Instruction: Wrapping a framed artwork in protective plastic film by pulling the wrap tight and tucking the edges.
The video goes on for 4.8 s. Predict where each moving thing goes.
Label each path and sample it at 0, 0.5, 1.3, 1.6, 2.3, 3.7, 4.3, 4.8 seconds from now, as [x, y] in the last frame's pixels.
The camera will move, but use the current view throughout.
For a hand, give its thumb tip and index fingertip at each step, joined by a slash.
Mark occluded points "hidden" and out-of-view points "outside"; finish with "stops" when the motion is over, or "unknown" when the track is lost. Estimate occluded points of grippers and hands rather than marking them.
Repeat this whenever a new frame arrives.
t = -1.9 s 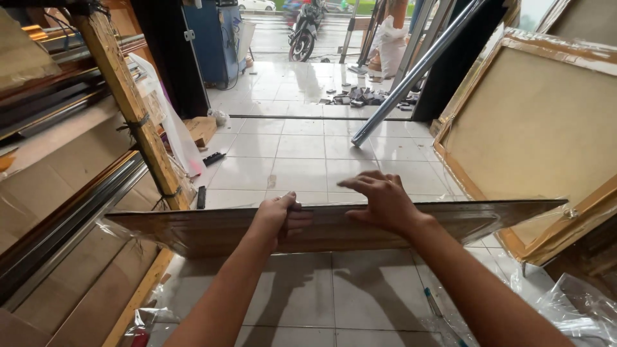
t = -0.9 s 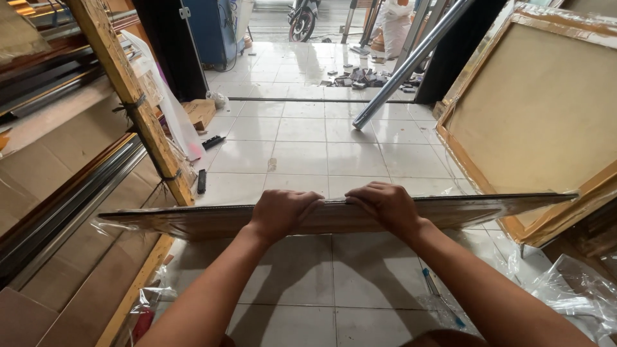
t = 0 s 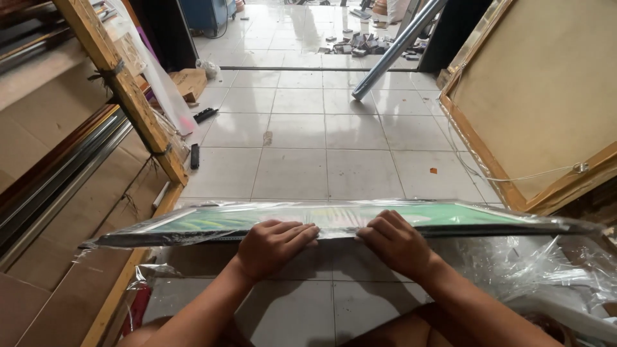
framed flower painting in clear plastic film: [333, 222] [333, 203] [333, 186] [333, 182] [332, 179] [326, 167] stops
left hand: [314, 244]/[318, 232] [312, 186]/[308, 184] [310, 145]/[317, 147] [310, 140]/[317, 145] [301, 165]/[309, 163] [318, 129]/[320, 128] [321, 112]/[317, 102] [322, 130]/[325, 126]
right hand: [360, 234]/[359, 236] [363, 177]/[368, 175] [364, 146]/[360, 147] [367, 137]/[360, 141] [370, 155]/[363, 157] [350, 129]/[348, 127] stops

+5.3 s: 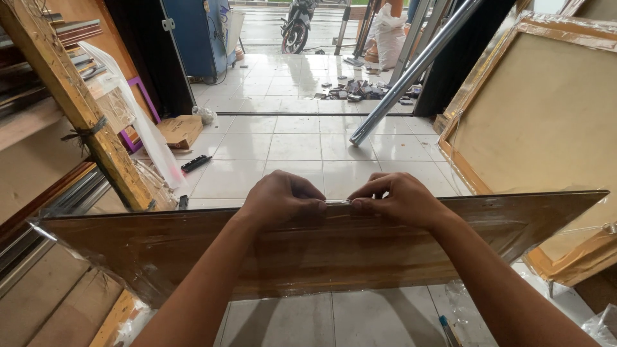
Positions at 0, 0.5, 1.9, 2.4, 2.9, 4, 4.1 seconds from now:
framed flower painting in clear plastic film: [330, 249] [331, 251] [323, 238] [324, 241] [333, 285] [337, 259] [336, 253]
left hand: [322, 206]/[323, 198] [317, 202]/[321, 199] [334, 197]/[312, 196] [331, 191]/[315, 197] [343, 260]/[314, 257] [349, 221]/[319, 222] [344, 211]/[318, 213]
right hand: [352, 203]/[349, 198] [354, 203]/[348, 203] [355, 193]/[349, 188] [343, 190]/[360, 192] [362, 254]/[367, 245] [360, 218]/[359, 206] [355, 211]/[357, 198]

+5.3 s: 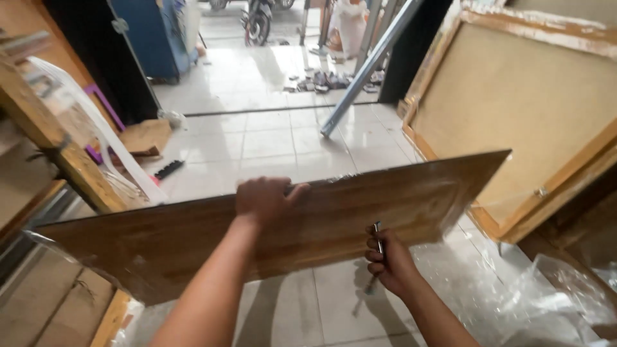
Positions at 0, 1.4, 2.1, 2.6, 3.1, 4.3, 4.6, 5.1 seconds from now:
framed flower painting in clear plastic film: [304, 229] [294, 231] stops
blue and silver utility knife: [380, 245] [337, 199] [340, 195] [335, 191] [339, 214] [327, 197] stops
left hand: [307, 187]/[280, 203] [306, 191]/[289, 197] [309, 198]/[288, 195] [308, 199]/[288, 197] [298, 183]/[291, 190] [291, 188]/[292, 187] [291, 190]/[292, 189] [297, 194]/[292, 191]
right hand: [376, 237]/[370, 231] [327, 205]/[326, 190] [329, 197]/[333, 191] [328, 197]/[339, 187] [331, 195]/[326, 190] [313, 204]/[319, 197] [312, 202]/[315, 196] [318, 197]/[327, 186]

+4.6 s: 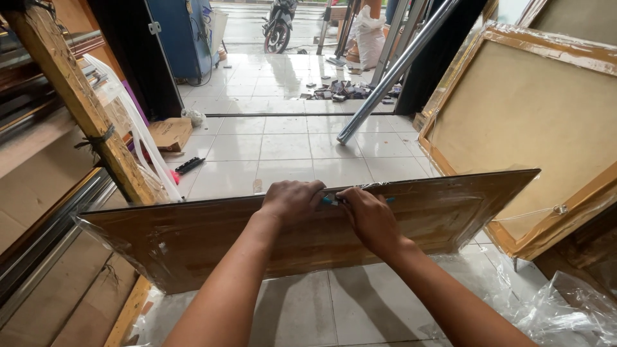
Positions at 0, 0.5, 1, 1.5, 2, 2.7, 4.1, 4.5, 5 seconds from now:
framed flower painting in clear plastic film: [318, 231] [318, 233] [325, 238] [331, 258] [334, 262] [336, 260] [316, 257] [328, 259] [314, 245]
blue and silver utility knife: [355, 200] [354, 199] [384, 242] [411, 297] [440, 329] stops
left hand: [320, 193]/[319, 193] [326, 198]/[320, 194] [319, 218]/[321, 201] [341, 294]/[341, 283] [341, 315]/[350, 289] [270, 312]/[274, 299] [256, 246]/[265, 235] [177, 293]/[188, 278] [203, 303]/[197, 302]
right hand: [339, 206]/[342, 200] [345, 202]/[355, 192] [377, 248]/[378, 233] [418, 269]/[413, 272] [401, 296]/[405, 292] [390, 266]/[386, 276] [325, 222]/[326, 220] [346, 217]/[380, 197] [285, 215]/[300, 214]

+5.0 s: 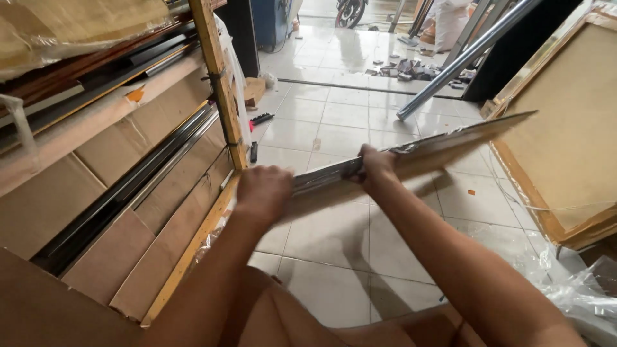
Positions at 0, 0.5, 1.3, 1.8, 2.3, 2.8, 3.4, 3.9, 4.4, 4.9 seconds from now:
framed flower painting in clear plastic film: [371, 173] [355, 173] [372, 175] [373, 173] [376, 176] [377, 176] [386, 172] [395, 177] [389, 179] [397, 179]
left hand: [288, 191]/[283, 190] [278, 209]/[330, 212] [351, 227]/[351, 230] [353, 226]/[360, 234] [290, 226]/[289, 234] [280, 224]/[287, 225] [279, 203]/[282, 209] [273, 175]/[276, 180] [260, 200]/[257, 197] [370, 221]/[365, 211]
right hand: [351, 150]/[361, 154] [425, 163]/[415, 161] [438, 228]/[436, 248] [433, 235]/[427, 239] [447, 239]/[444, 251] [458, 243]/[446, 250] [482, 224]/[475, 236] [525, 213]/[516, 229] [517, 217]/[514, 232] [525, 228]/[524, 236]

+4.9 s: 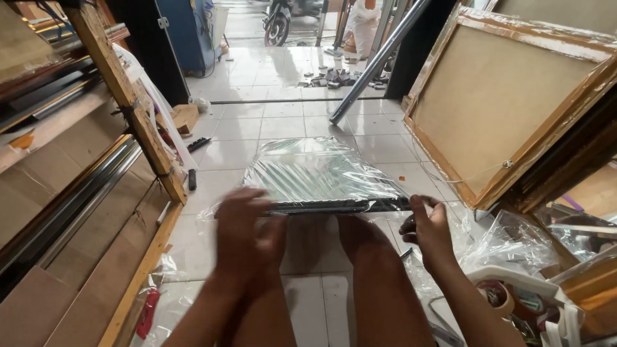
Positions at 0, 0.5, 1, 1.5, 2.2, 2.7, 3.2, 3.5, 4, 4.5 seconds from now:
framed flower painting in clear plastic film: [310, 173] [305, 173] [298, 172] [297, 174] [300, 170] [301, 174] [305, 166] [304, 168] [310, 167] [315, 171]
left hand: [281, 215]/[272, 206] [317, 212]/[320, 196] [280, 223]/[298, 190] [275, 240]/[271, 210] [205, 213]/[202, 230] [210, 233]/[220, 238] [207, 203]/[210, 208] [205, 218]/[238, 207] [301, 213]/[297, 210] [306, 218]/[305, 222]
right hand: [413, 193]/[420, 202] [362, 225]/[359, 193] [371, 213]/[353, 203] [384, 229]/[377, 223] [399, 187]/[392, 199] [397, 206]/[396, 216] [401, 180]/[403, 189] [417, 205]/[398, 200] [356, 210]/[352, 205] [356, 223]/[353, 219]

